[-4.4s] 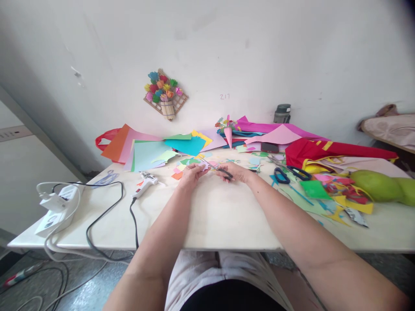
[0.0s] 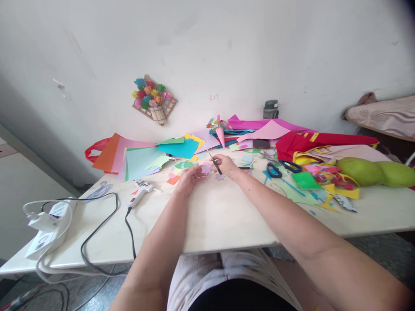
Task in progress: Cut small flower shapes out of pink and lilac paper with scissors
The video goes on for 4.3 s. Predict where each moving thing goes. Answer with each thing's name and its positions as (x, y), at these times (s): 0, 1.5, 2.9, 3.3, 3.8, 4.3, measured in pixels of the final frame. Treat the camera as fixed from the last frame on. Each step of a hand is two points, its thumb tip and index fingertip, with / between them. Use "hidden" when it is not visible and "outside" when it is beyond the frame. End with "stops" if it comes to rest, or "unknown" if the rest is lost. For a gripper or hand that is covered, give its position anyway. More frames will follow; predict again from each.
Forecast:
black-handled scissors: (214, 162) (210, 168) stops
right hand: (211, 169)/(210, 161) (204, 172)/(210, 175) stops

